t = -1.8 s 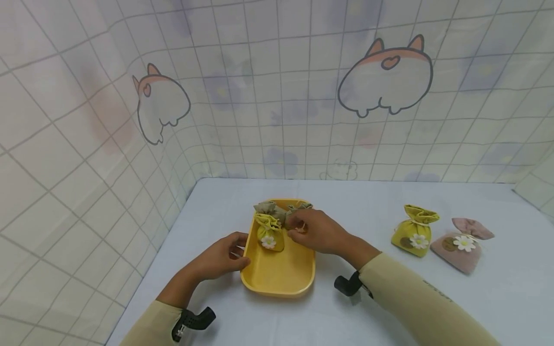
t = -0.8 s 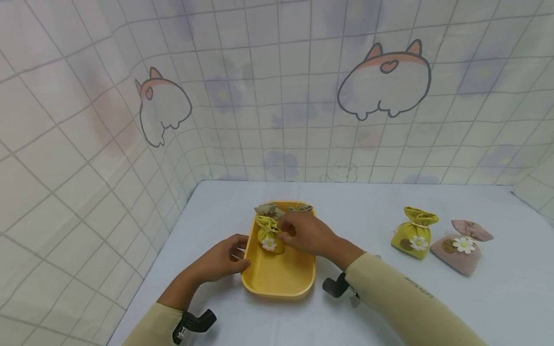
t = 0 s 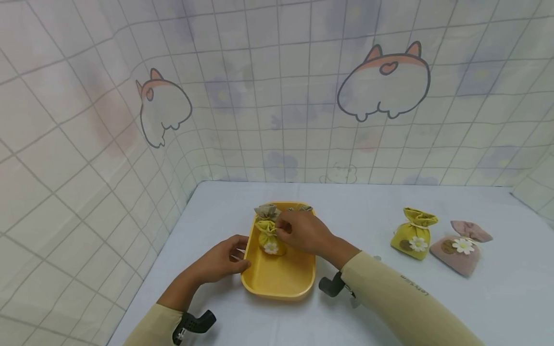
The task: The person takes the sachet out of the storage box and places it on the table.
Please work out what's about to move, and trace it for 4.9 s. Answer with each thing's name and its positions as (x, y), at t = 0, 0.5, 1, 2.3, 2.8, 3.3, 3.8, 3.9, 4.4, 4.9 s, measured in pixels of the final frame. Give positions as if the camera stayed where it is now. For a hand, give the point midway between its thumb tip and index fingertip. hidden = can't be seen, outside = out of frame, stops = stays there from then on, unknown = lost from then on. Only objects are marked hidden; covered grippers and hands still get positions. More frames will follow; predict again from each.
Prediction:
yellow sachet with white daisy: (271, 239) (284, 245) (292, 239) (317, 221) (336, 217) (348, 217) (355, 219) (356, 218) (360, 220) (369, 232)
right hand: (277, 229) (284, 228) (294, 223) (322, 206) (339, 201) (353, 200) (362, 201) (363, 201) (372, 204) (374, 203)

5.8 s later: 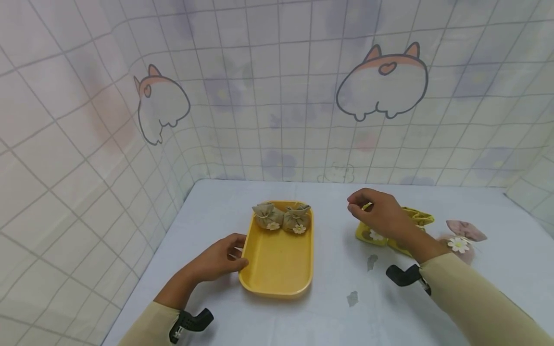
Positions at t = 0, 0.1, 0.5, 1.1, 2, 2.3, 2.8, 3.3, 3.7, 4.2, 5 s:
beige sachet with daisy: (296, 220) (296, 220) (296, 220) (296, 220) (296, 220) (296, 220) (296, 220) (296, 221) (296, 222) (298, 223) (310, 212)
right hand: (345, 205) (343, 205) (333, 207) (322, 209) (311, 210) (310, 210) (306, 209) (302, 209) (300, 207) (299, 205) (309, 194)

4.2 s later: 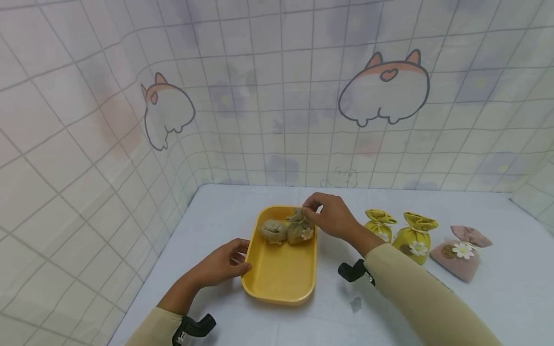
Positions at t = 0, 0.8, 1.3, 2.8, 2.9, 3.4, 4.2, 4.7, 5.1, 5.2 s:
beige sachet with daisy: (300, 228) (313, 216) (330, 218) (373, 235) (375, 237) (376, 259) stops
right hand: (301, 209) (311, 198) (329, 199) (375, 217) (377, 218) (382, 217) (354, 217) (337, 218) (324, 219) (322, 220)

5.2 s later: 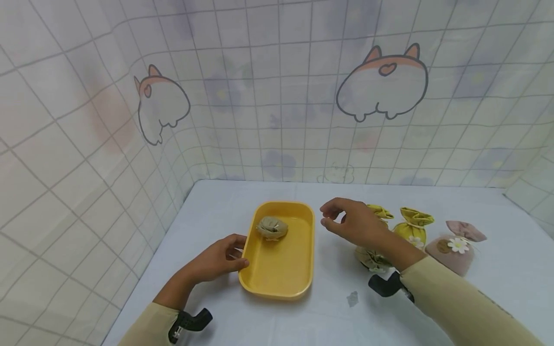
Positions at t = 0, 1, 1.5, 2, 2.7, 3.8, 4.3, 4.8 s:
beige sachet with daisy: (273, 228) (273, 228) (273, 228) (273, 228) (269, 228) (271, 229) (282, 236) (292, 234)
right hand: (319, 216) (299, 223) (292, 225) (284, 227) (278, 230) (277, 224) (283, 220) (291, 217)

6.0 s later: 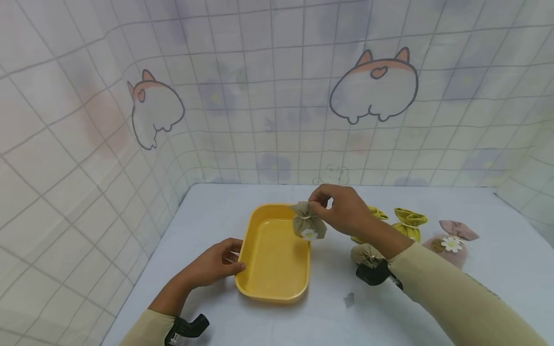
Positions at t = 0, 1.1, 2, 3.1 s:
beige sachet with daisy: (308, 223) (348, 222) (374, 227) (401, 236)
right hand: (309, 205) (351, 204) (380, 208) (408, 217)

